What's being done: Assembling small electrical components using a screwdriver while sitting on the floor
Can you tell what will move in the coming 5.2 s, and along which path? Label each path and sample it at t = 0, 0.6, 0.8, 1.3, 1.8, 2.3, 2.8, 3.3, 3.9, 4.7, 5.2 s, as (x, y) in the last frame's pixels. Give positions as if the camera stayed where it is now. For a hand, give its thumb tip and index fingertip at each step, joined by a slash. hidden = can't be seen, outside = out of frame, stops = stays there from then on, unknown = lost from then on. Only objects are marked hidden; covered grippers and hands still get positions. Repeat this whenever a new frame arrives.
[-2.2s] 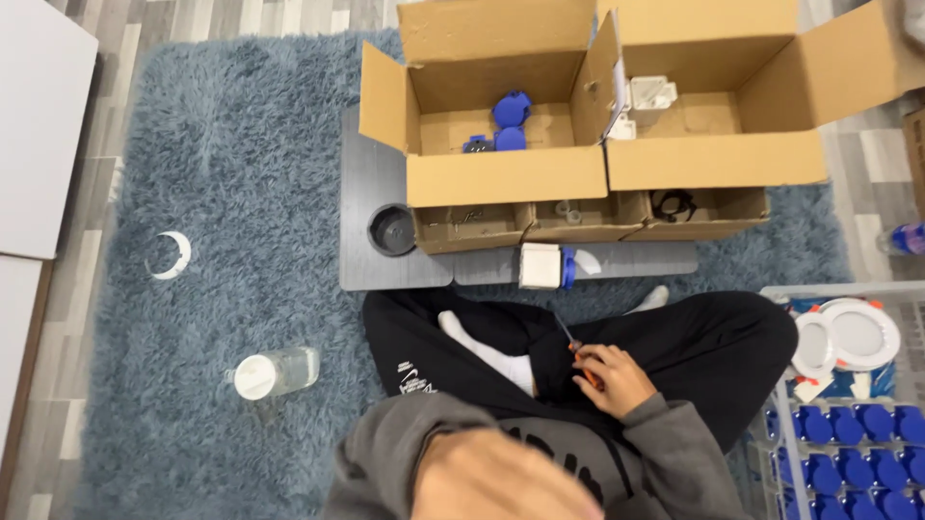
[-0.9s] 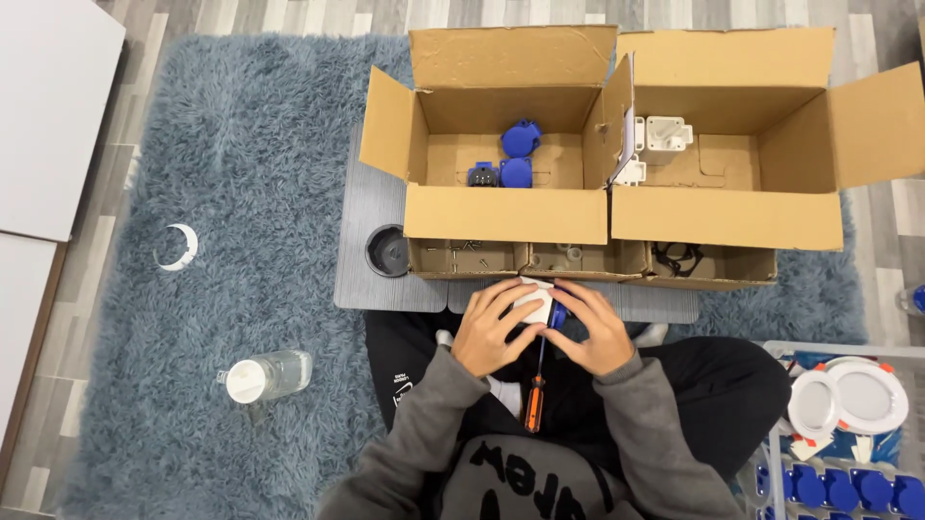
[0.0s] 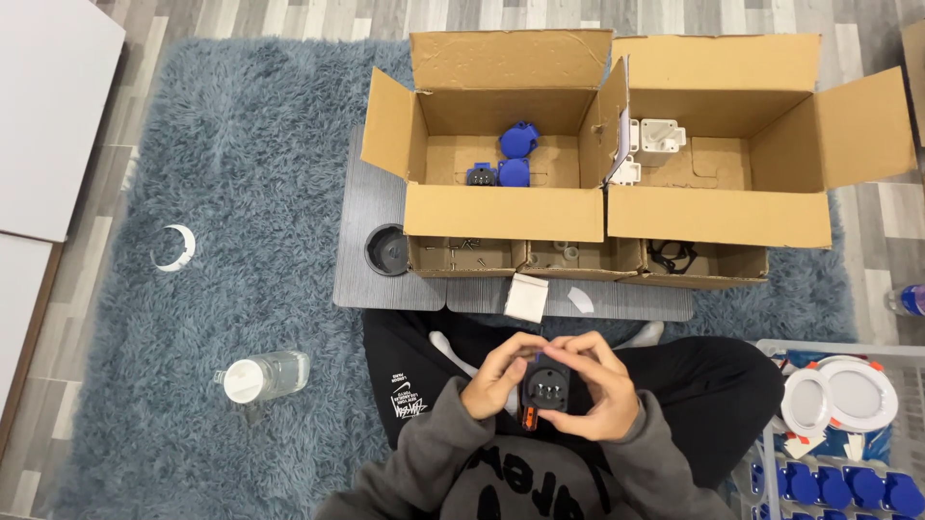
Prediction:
orange-handled screwdriver: (529, 417) (529, 417) (529, 417) (529, 417) (529, 417) (535, 386) (537, 380) (570, 385) (619, 368) (587, 364) (560, 356)
blue and black socket insert: (546, 386) (548, 363) (551, 362) (501, 330) (492, 335) (494, 327) (501, 335) (478, 333) (469, 307) (478, 301) (483, 301)
black rubber gasket: hidden (562, 374) (567, 372) (749, 340) hidden hidden hidden hidden hidden hidden hidden
left hand: (524, 360)/(548, 345) (545, 367)/(555, 340) (548, 366)/(555, 342) (488, 323)/(497, 301) (472, 323)/(492, 307) (482, 326)/(487, 304) (506, 352)/(498, 311) (506, 349)/(489, 309) (477, 326)/(465, 289) (500, 309)/(483, 282) (501, 303)/(489, 279)
right hand: (539, 411)/(552, 347) (566, 380)/(559, 359) (573, 364)/(566, 360) (720, 297)/(720, 307) (672, 299)/(673, 297) (524, 406)/(531, 383) (513, 416)/(522, 388) (568, 400)/(554, 390) (667, 403)/(640, 361) (643, 374)/(648, 353) (644, 364)/(653, 344)

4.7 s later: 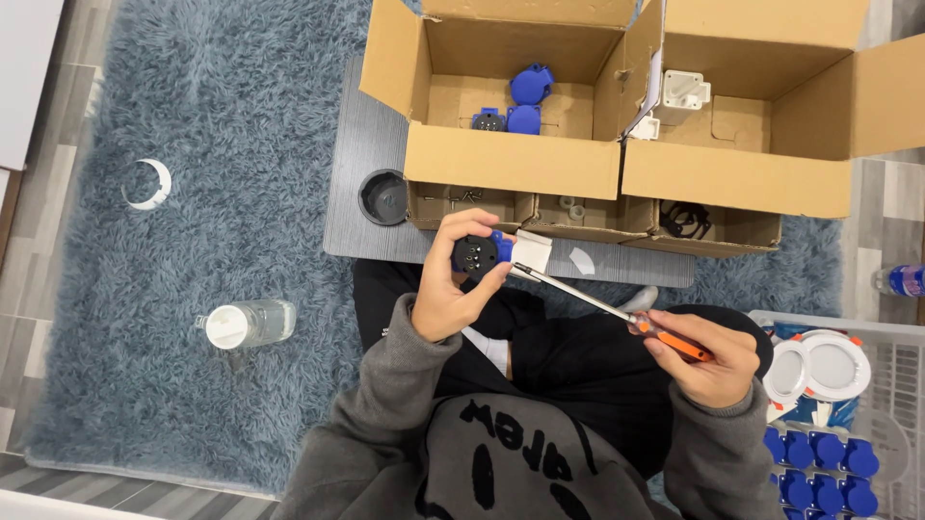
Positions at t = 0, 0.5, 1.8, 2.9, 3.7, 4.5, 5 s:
orange-handled screwdriver: (626, 316) (616, 311) (580, 308) (584, 308) stops
blue and black socket insert: (480, 254) (483, 254) (479, 268) (486, 272) stops
left hand: (506, 262)/(490, 232) (508, 255)/(498, 228) (499, 272)/(499, 261) (504, 274)/(504, 257) stops
right hand: (644, 337)/(652, 316) (646, 327)/(658, 307) (609, 327)/(611, 307) stops

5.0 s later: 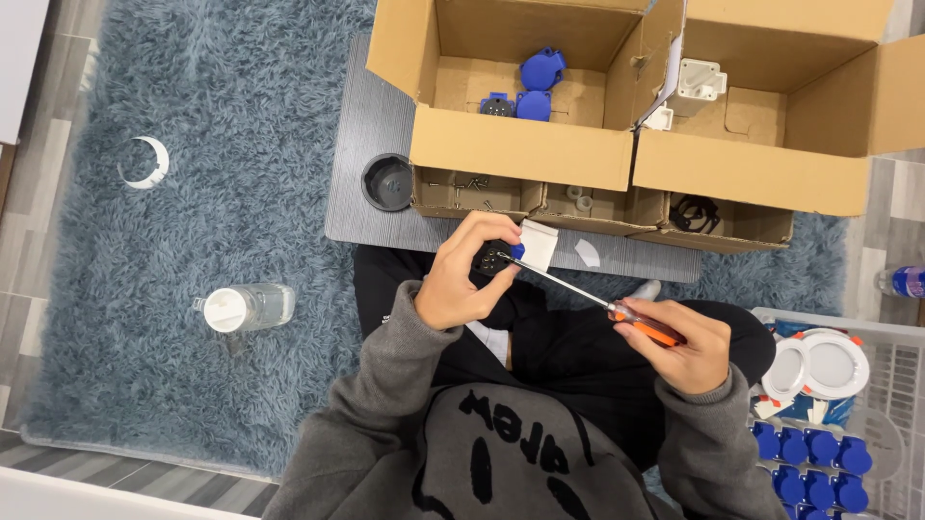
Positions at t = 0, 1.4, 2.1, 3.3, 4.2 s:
orange-handled screwdriver: (601, 302) (577, 304) (581, 305) (584, 309) (589, 310)
left hand: (518, 261)/(518, 242) (504, 256)/(505, 241) (507, 258)/(509, 242) (510, 261)/(512, 247) (514, 259)/(512, 224)
right hand: (617, 321)/(623, 303) (595, 320)/(599, 305) (597, 323)/(601, 306) (596, 327)/(603, 310) (612, 323)/(617, 309)

